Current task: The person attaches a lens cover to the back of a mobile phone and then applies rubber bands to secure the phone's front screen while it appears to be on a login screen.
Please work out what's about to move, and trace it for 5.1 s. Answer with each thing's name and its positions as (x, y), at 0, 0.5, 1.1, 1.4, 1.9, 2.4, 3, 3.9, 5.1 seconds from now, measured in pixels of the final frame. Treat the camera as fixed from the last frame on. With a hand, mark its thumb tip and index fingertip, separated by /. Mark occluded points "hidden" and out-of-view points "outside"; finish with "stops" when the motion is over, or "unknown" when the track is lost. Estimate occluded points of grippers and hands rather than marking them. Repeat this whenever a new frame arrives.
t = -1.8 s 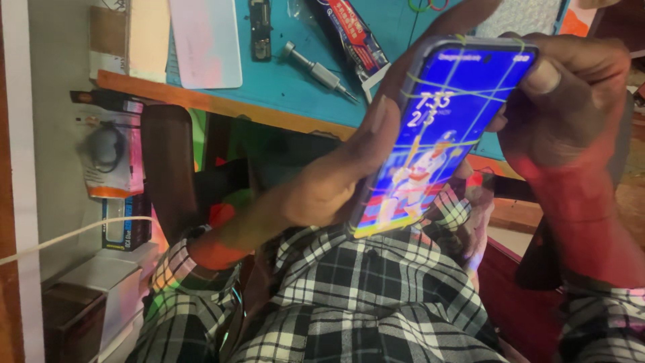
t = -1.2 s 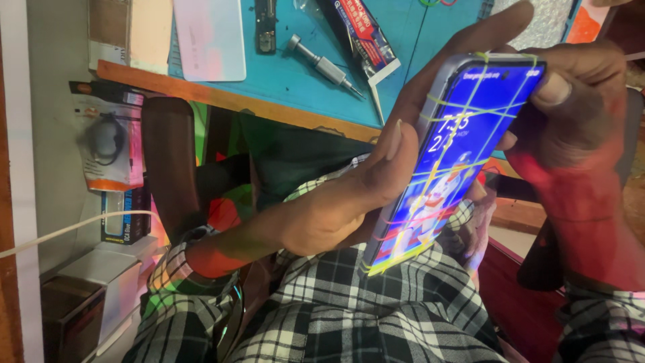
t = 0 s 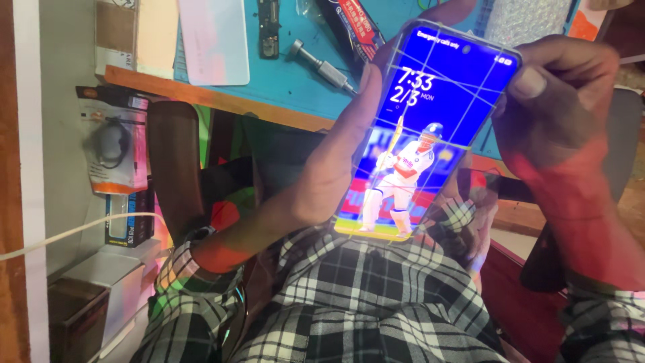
smartphone wrapped in rubber bands: (420, 132) (429, 141) (415, 118) (409, 114) (407, 117) (409, 120) (428, 155) (423, 163) (441, 85)
left hand: (363, 73)/(427, 68) (368, 69)/(440, 57) (351, 59)/(436, 78) (351, 64)/(428, 50) (355, 60)/(427, 51) (347, 66)/(425, 35) (378, 117)/(436, 72) (354, 84)/(444, 76) (369, 40)/(458, 68)
right hand: (530, 79)/(508, 86) (539, 95)/(521, 97) (510, 73)/(482, 84) (494, 76)/(469, 82) (496, 78)/(460, 82) (502, 81)/(467, 90) (514, 95)/(490, 95) (525, 114)/(506, 119) (511, 49)/(485, 35)

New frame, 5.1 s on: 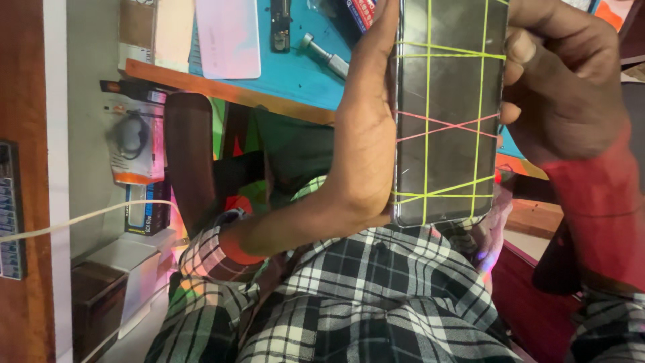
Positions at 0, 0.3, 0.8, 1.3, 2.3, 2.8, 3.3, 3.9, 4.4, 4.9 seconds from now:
smartphone wrapped in rubber bands: (450, 81) (465, 82) (468, 91) (494, 100) (481, 90) (485, 113) (491, 115) (481, 107) (467, 110) (481, 121)
left hand: (378, 36)/(467, 62) (394, 41)/(475, 62) (395, 44)/(476, 59) (451, 28)/(491, 28) (433, 49)/(456, 26) (437, 65)/(433, 78) (438, 75)/(439, 81) (433, 51)/(430, 83) (425, 27)/(429, 45) (441, 41)/(451, 52)
right hand: (523, 43)/(497, 29) (535, 37)/(505, 25) (543, 48)/(518, 36) (572, 71)/(535, 47) (486, 104)/(480, 64) (502, 123)/(484, 98) (505, 132)/(495, 113) (496, 122)/(486, 100) (483, 120)/(479, 94) (493, 130)/(485, 109)

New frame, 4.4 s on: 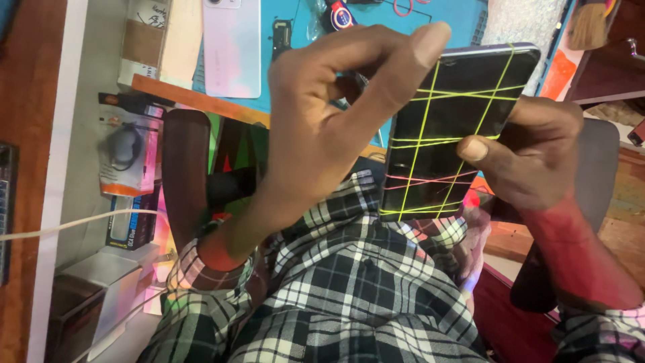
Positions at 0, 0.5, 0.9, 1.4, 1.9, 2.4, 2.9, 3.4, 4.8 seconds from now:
smartphone wrapped in rubber bands: (453, 133) (466, 143) (474, 147) (480, 150) (486, 148) (487, 150) (472, 144) (473, 152) (511, 88)
left hand: (423, 63)/(424, 77) (436, 75)/(443, 84) (435, 96)/(449, 94) (425, 112)/(451, 88) (432, 118)/(455, 85) (432, 115)/(454, 86) (415, 93)/(414, 74) (422, 112)/(409, 88) (471, 134)/(430, 174)
right hand: (466, 143)/(463, 120) (475, 152)/(469, 133) (489, 157)/(475, 141) (498, 154)/(477, 136) (503, 156)/(479, 132) (500, 161)/(492, 142) (475, 155)/(478, 136) (472, 165)/(480, 147) (560, 65)/(511, 68)

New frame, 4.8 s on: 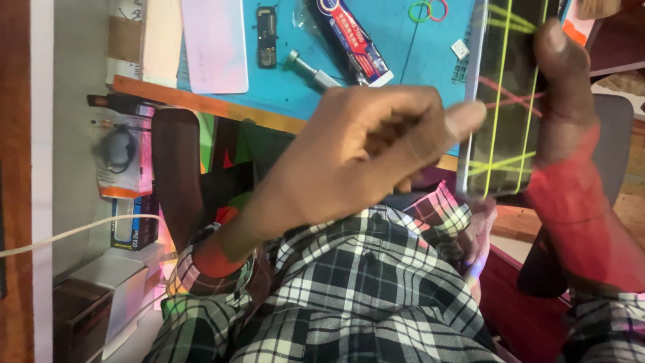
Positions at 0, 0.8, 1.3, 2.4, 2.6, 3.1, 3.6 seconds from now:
smartphone wrapped in rubber bands: (509, 66) (497, 44) (456, 11) (453, 23) (453, 25) (460, 22) (479, 9)
left hand: (459, 120)/(418, 165) (463, 153)/(432, 167) (417, 94)/(404, 111) (412, 97)/(396, 115) (414, 95)/(399, 113) (415, 99)/(402, 113) (423, 98)/(417, 100)
right hand: (562, 37)/(508, 43) (534, 20)/(489, 30) (471, 14)/outside (470, 19)/(457, 4) (471, 19)/(459, 3) (478, 16)/(466, 1) outside

